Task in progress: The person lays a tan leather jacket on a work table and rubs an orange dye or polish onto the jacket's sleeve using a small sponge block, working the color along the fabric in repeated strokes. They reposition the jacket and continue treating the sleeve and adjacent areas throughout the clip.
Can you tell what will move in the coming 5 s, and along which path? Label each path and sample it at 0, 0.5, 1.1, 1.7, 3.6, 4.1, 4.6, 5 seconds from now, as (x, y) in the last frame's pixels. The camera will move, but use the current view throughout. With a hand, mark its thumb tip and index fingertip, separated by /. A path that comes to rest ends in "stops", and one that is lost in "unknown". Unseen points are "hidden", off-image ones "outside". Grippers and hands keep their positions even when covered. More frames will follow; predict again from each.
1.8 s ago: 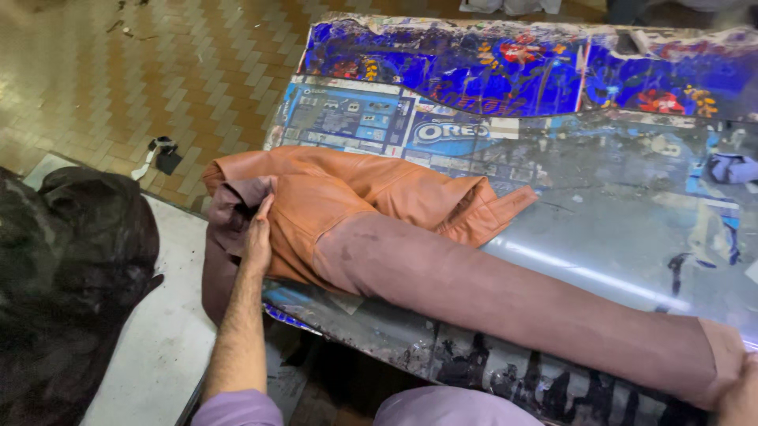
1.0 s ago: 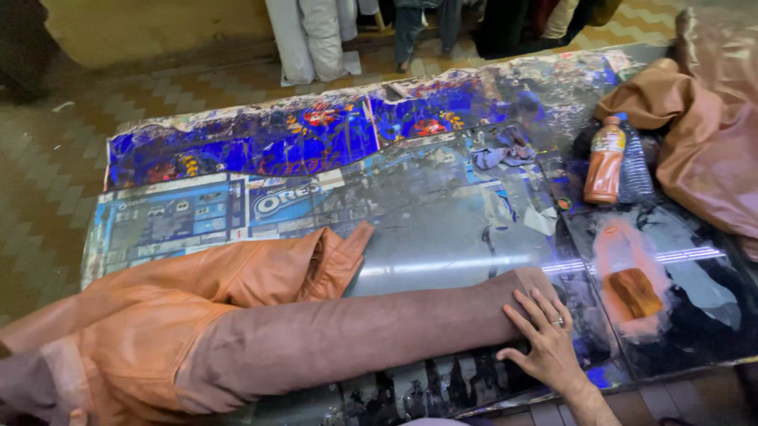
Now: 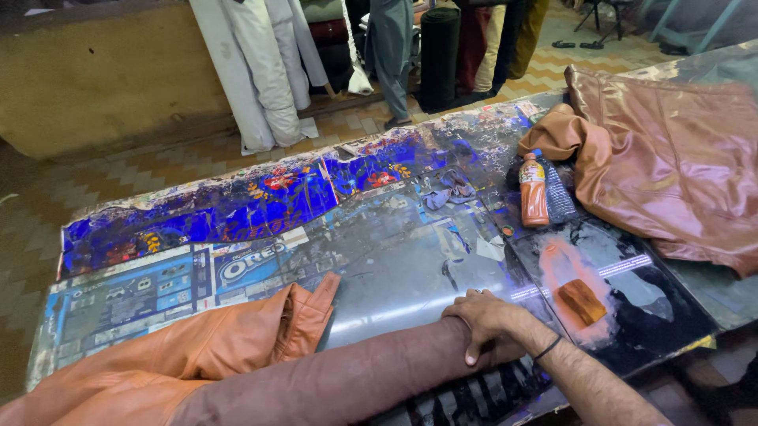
tan leather jacket with mauve-brown sleeve: (207, 379) (212, 376) (175, 363) (159, 314) (159, 322) (149, 314) (203, 321) (199, 355)
left hand: (463, 348)/(421, 320) (480, 352)/(435, 321) (458, 345)/(414, 318) (411, 305)/(385, 278) outside (3, 384)/outside outside outside
right hand: (476, 367)/(443, 322) (465, 372)/(439, 327) (448, 363)/(428, 324) (439, 317)/(429, 279) unknown

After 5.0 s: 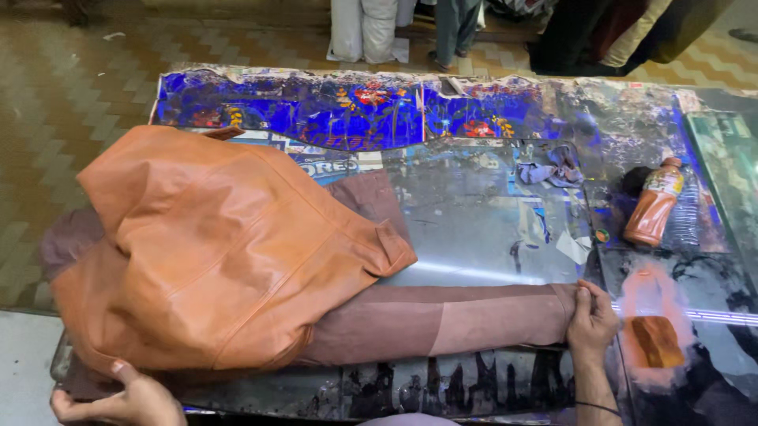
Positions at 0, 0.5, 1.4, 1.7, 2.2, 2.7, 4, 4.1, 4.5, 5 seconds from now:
tan leather jacket with mauve-brown sleeve: (255, 272) (249, 295) (262, 305) (267, 299) (270, 290) (259, 297) (347, 349) (365, 352) (402, 348) (426, 336)
left hand: (124, 355)/(63, 379) (400, 372)/(403, 327) (367, 309)/(379, 291) (320, 215)/(326, 191) (294, 209)/(290, 194) (73, 249)/(30, 244) (513, 395)/(516, 338) (547, 408)/(561, 361) (589, 385)/(603, 330) (591, 361)/(624, 316)
right hand: (583, 282)/(583, 275) (582, 303)/(592, 297) (596, 300)/(600, 305) (592, 292)/(597, 300) (592, 292)/(598, 299) (584, 298)/(587, 297) (641, 376)/(652, 359) (625, 376)/(642, 360) (643, 318)/(649, 310) (653, 283)/(661, 277)

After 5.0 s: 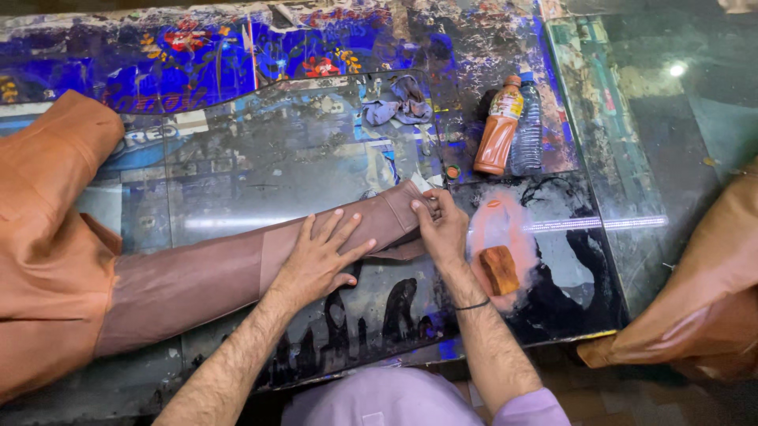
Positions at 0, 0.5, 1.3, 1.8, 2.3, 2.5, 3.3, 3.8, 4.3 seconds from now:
tan leather jacket with mauve-brown sleeve: (124, 296) (202, 289) (209, 287) (183, 294) (93, 286) (96, 272) (231, 246) (236, 250) (253, 242)
small orange sponge block: (499, 270) (498, 266) (511, 221) (514, 277) (504, 281) (503, 281) (361, 251) (400, 259) (429, 253)
left hand: (353, 287)/(374, 240) (369, 286)/(393, 244) (394, 261)/(408, 232) (379, 267)/(393, 238) (351, 207)/(368, 183) (358, 208)/(371, 195) (331, 185)/(342, 175) (337, 196)/(346, 184) (351, 188)/(360, 188)
right hand: (416, 203)/(426, 196) (482, 258)/(501, 240) (500, 234)/(502, 220) (503, 290)/(497, 276) (472, 292)/(471, 272) (453, 281)/(459, 263) (279, 204)/(270, 190) (300, 229)/(289, 211) (313, 192)/(306, 177)

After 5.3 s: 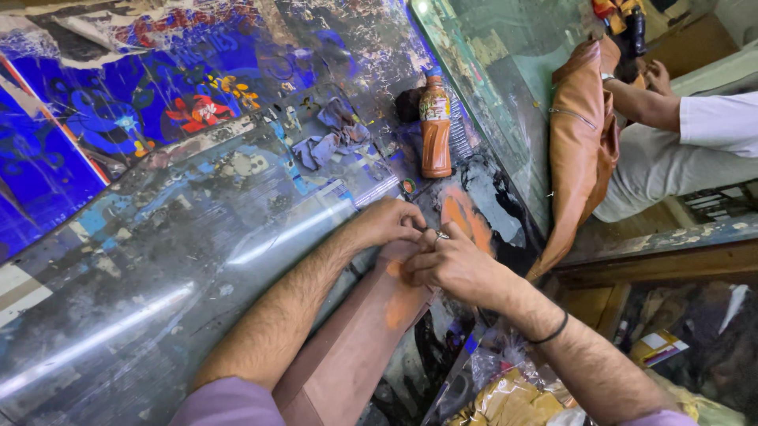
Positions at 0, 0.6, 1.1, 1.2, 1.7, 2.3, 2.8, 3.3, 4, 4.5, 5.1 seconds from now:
tan leather jacket with mauve-brown sleeve: (338, 361) (334, 367) (340, 363) (341, 361) (339, 363) (337, 372) (331, 373) (334, 375) (339, 374) (341, 379) (328, 392)
small orange sponge block: (411, 270) (416, 274) (426, 290) (426, 289) (427, 295) (439, 309) (441, 313) (405, 336) (417, 312) (397, 297) (390, 289)
left hand: (418, 238)/(420, 226) (410, 240)/(421, 229) (409, 245)/(418, 232) (408, 246)/(417, 233) (403, 247)/(414, 236) (398, 251)/(407, 239) (397, 251)/(406, 239) (401, 258)/(407, 245) (406, 258)/(410, 243) (400, 259)/(406, 251) (401, 259)/(405, 240)
right hand: (426, 284)/(405, 278) (429, 294)/(416, 287) (439, 318)/(423, 310) (434, 313)/(418, 303) (438, 321)/(430, 311) (450, 335)/(440, 325) (455, 344)/(437, 330) (423, 349)/(411, 337) (410, 343)/(403, 331) (413, 322)/(398, 308) (401, 311)/(386, 310)

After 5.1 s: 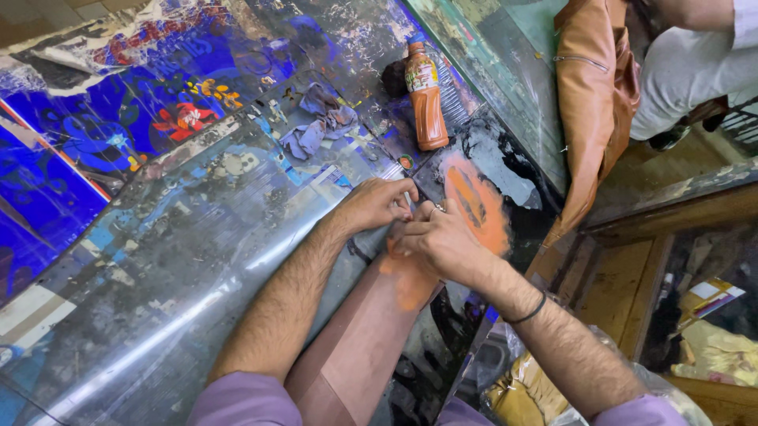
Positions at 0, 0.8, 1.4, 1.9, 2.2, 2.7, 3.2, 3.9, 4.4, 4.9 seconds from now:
tan leather jacket with mauve-brown sleeve: (349, 349) (352, 350) (364, 358) outside outside outside outside outside outside outside
small orange sponge block: (397, 245) (395, 254) (454, 267) (480, 263) (491, 246) (537, 238) (525, 211) (533, 222) (460, 345) (436, 381)
left hand: (408, 217)/(409, 199) (408, 220)/(409, 200) (418, 217)/(421, 207) (408, 290)/(400, 245) (466, 406)/(428, 355) (481, 377)/(445, 344) (477, 368)/(441, 343) (466, 388)/(429, 364) outside outside
right hand: (409, 265)/(395, 265) (410, 272)/(392, 264) (458, 292)/(446, 282) (482, 287)/(466, 285) (494, 269)/(479, 266) (540, 241)/(534, 233) (527, 212)/(518, 204) (534, 226)/(534, 212) (471, 350)/(457, 346) (450, 385)/(437, 380)

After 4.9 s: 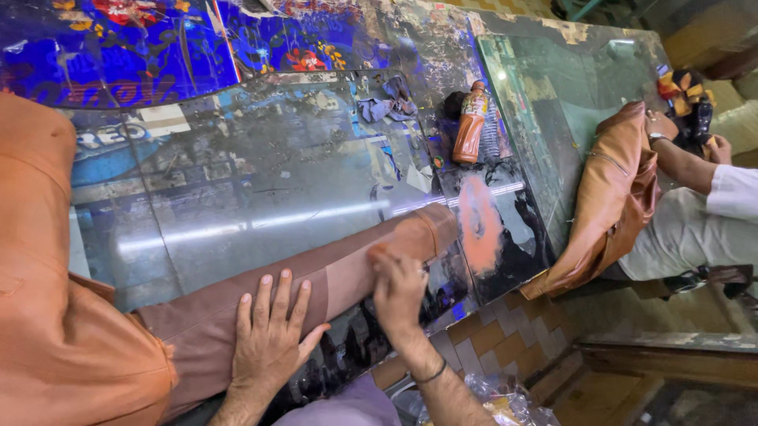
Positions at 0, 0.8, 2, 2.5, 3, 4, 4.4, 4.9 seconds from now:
tan leather jacket with mauve-brown sleeve: (154, 343) (151, 331) (138, 333) (131, 329) (131, 322) (135, 327) (135, 323) (139, 322)
small orange sponge block: (379, 254) (390, 227) (383, 238) (375, 241) (366, 254) (371, 244) (339, 255) (395, 223)
right hand: (387, 264)/(380, 252) (397, 239)/(383, 237) (393, 246)/(382, 239) (378, 259)/(363, 253) (377, 268)/(361, 257) (363, 261)/(357, 252) (347, 270)/(338, 258) (403, 232)/(392, 226)

